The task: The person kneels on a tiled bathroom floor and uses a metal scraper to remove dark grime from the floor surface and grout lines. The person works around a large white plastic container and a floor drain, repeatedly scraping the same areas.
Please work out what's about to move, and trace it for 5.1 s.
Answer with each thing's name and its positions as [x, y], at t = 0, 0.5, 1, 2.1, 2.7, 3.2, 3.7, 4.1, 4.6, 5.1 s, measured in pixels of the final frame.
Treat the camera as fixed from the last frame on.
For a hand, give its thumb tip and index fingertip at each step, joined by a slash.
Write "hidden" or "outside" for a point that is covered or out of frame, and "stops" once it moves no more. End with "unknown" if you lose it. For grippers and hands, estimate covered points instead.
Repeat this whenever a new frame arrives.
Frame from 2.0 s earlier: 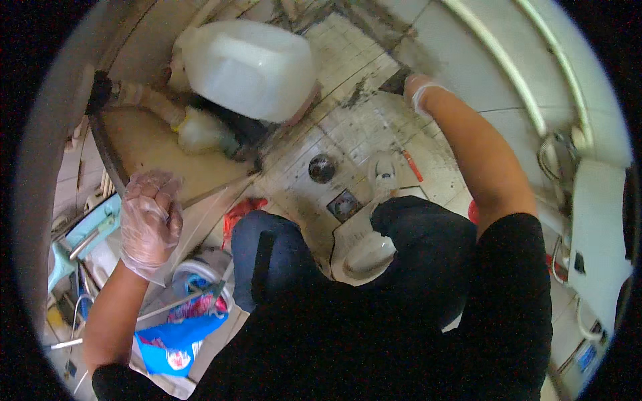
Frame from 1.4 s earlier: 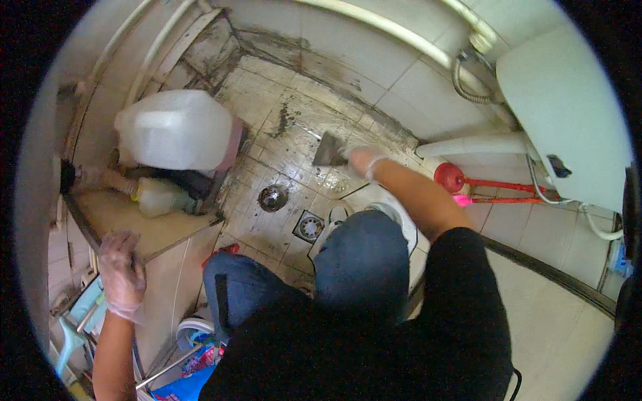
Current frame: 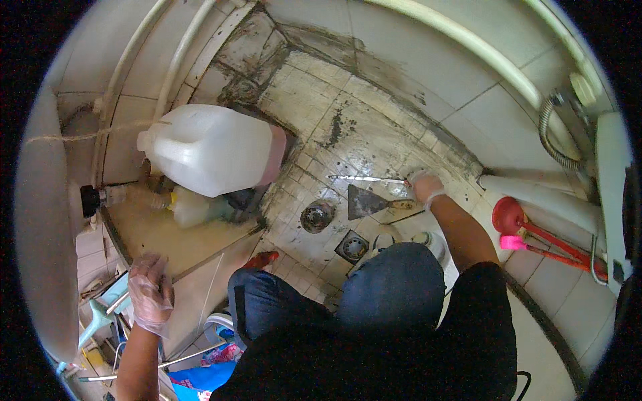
long thin blade with red handle: [376, 179] [396, 176] stops
left hand: [161, 278]/[161, 259] [174, 239]/[175, 218] [199, 240]/[200, 221] [222, 316]/[226, 298] [227, 284]/[229, 265] [226, 276]/[229, 249] [222, 290]/[225, 267] [228, 295]/[229, 269] [214, 298]/[215, 278] [235, 294]/[233, 272]
right hand: [412, 192]/[415, 186] [339, 123]/[344, 115] [359, 147]/[357, 143] [492, 206]/[496, 205] [486, 180]/[490, 182] [485, 175]/[490, 175] [484, 190]/[496, 187] [490, 185]/[500, 189] [486, 198]/[489, 202] [493, 198]/[494, 200]

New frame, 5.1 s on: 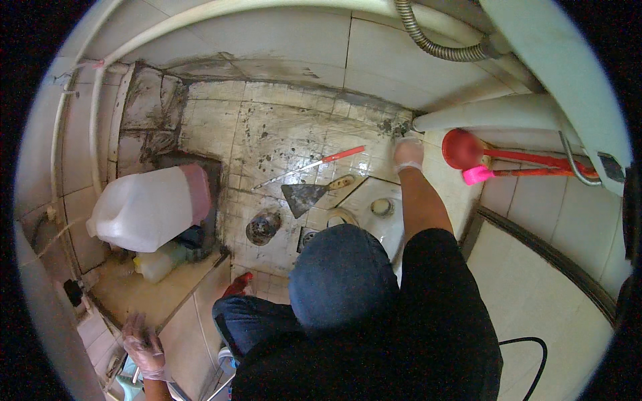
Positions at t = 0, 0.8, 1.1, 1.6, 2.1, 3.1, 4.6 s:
left hand: [147, 332]/[138, 317] [150, 327]/[142, 311] [148, 324]/[141, 309] [152, 334]/[144, 318] [150, 337]/[142, 321] [151, 338]/[143, 321] [147, 347]/[138, 334]
right hand: [400, 146]/[404, 148] [421, 137]/[424, 134] [422, 146]/[429, 144] [415, 150]/[421, 142] [428, 144]/[429, 142] [409, 151]/[426, 137] [394, 153]/[423, 147]

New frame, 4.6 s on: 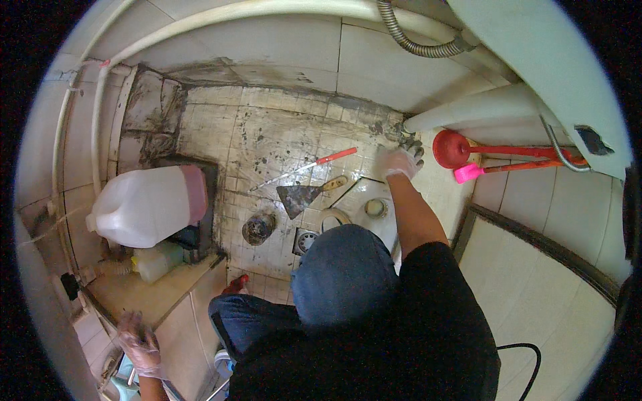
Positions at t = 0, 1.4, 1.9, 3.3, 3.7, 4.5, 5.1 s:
left hand: [142, 331]/[135, 317] [138, 334]/[130, 318] [143, 336]/[134, 321] [141, 332]/[132, 317] [138, 339]/[129, 324] [133, 328]/[125, 314] [126, 337]/[116, 323]
right hand: [381, 146]/[409, 140] [361, 156]/[384, 150] [348, 149]/[369, 148] [341, 147]/[368, 142] [345, 154]/[365, 153] [322, 136]/[344, 142] [299, 165]/[327, 155]

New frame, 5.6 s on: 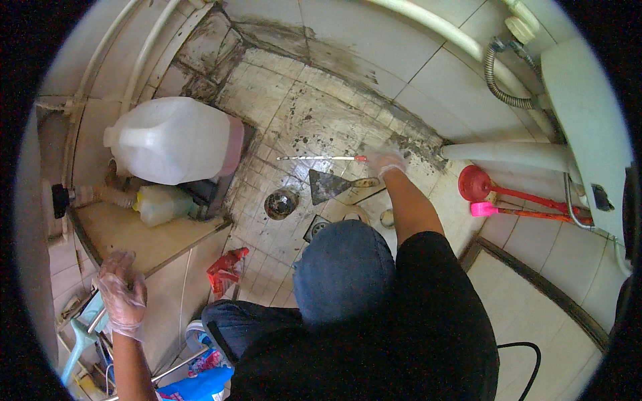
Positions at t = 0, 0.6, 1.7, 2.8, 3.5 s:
left hand: [130, 279]/[125, 255] [136, 278]/[131, 251] [136, 259]/[134, 236] [52, 293]/[45, 269] [88, 242]/[90, 221]
right hand: [366, 152]/[382, 157] [393, 135]/[404, 146] [375, 140]/[398, 140] [397, 165]/[442, 165] [400, 152]/[422, 149]

